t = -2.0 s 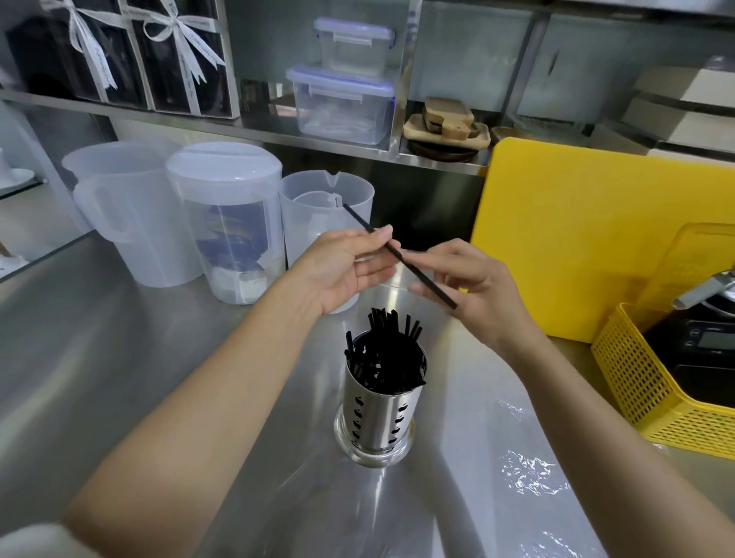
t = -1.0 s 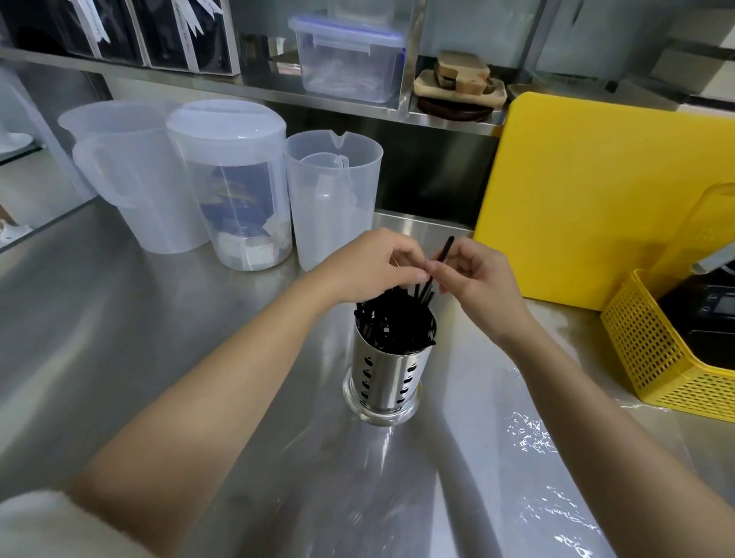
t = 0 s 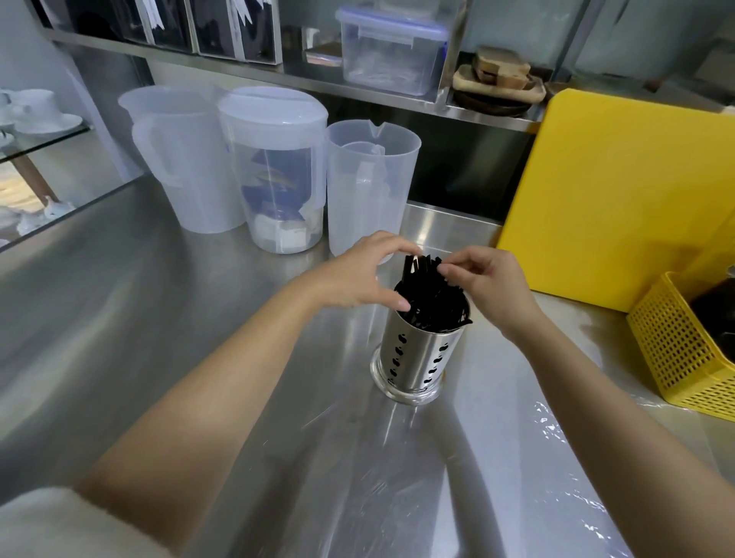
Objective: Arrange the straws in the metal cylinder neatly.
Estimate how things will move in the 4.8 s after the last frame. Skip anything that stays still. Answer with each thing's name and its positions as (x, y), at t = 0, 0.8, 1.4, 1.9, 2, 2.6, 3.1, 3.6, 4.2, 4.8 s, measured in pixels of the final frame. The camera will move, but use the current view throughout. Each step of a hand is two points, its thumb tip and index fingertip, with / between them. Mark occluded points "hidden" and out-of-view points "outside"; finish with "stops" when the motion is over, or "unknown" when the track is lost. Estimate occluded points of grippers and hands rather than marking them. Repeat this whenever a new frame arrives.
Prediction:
pair of black straws: hidden hidden (424, 270) (430, 255) (436, 245) (473, 239) (464, 220) (477, 236) hidden hidden
left hand: (409, 304)/(424, 254) (429, 278)/(427, 249) (429, 271)/(430, 250) (445, 229)/(442, 209) (450, 211)/(449, 193) (412, 185)/(464, 148) (420, 231)/(429, 227) (465, 255)/(469, 216) (443, 278)/(450, 278) (557, 279)/(553, 254)
right hand: (438, 267)/(436, 270) (450, 266)/(446, 260) (429, 259)/(424, 259) (426, 252)/(426, 242) (426, 245)/(425, 243) (460, 209)/(456, 217) (467, 219)/(455, 199) (462, 221)/(471, 243) (427, 284)/(427, 286) (533, 294)/(538, 274)

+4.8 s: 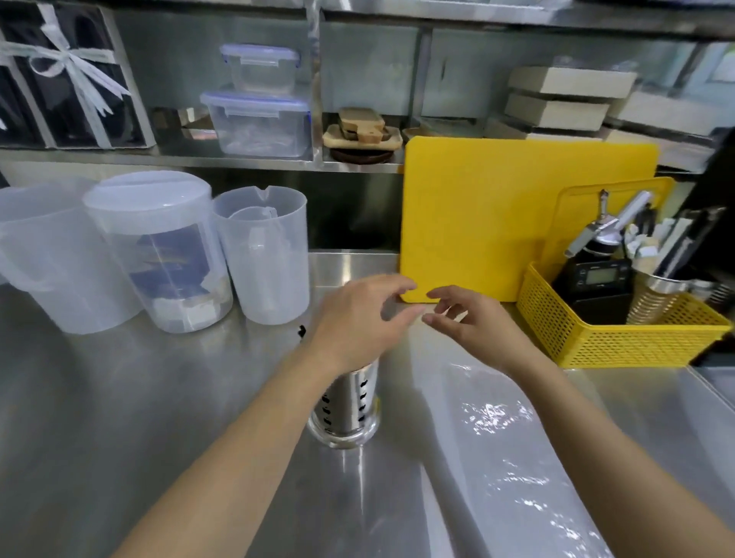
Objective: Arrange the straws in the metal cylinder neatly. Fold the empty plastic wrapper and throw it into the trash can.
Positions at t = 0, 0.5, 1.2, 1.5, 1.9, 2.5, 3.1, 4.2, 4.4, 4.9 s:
clear plastic wrapper: (519, 460) (519, 460) (558, 464) (565, 452) (570, 494) (549, 484) (547, 452) (509, 531) (569, 536) outside
left hand: (424, 300)/(420, 279) (502, 455)/(481, 419) (468, 426)/(472, 438) (442, 425)/(466, 423) (467, 421)/(459, 408) (497, 393)/(492, 377) (482, 441)/(476, 435) (456, 503)/(458, 484) (489, 496)/(487, 499) outside
right hand: (420, 314)/(421, 295) (570, 432)/(587, 418) (619, 481)/(619, 481) (626, 469)/(610, 451) (634, 464)/(613, 454) (566, 468)/(562, 464) (558, 441)/(560, 438) (543, 520)/(538, 505) outside/(579, 497) outside

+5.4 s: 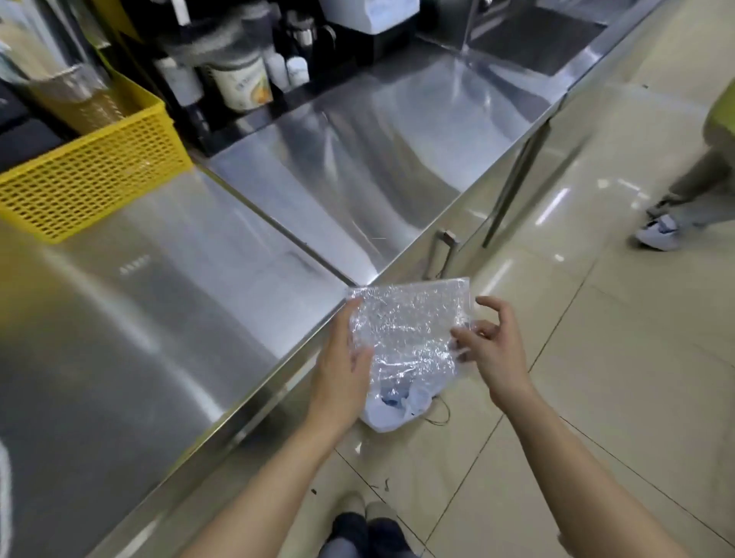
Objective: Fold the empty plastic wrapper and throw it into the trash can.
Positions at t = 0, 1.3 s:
clear plastic wrapper: (410, 336) (400, 387)
left hand: (373, 339)/(373, 295) (402, 390)/(397, 382)
right hand: (453, 329)/(471, 303) (405, 386)/(404, 378)

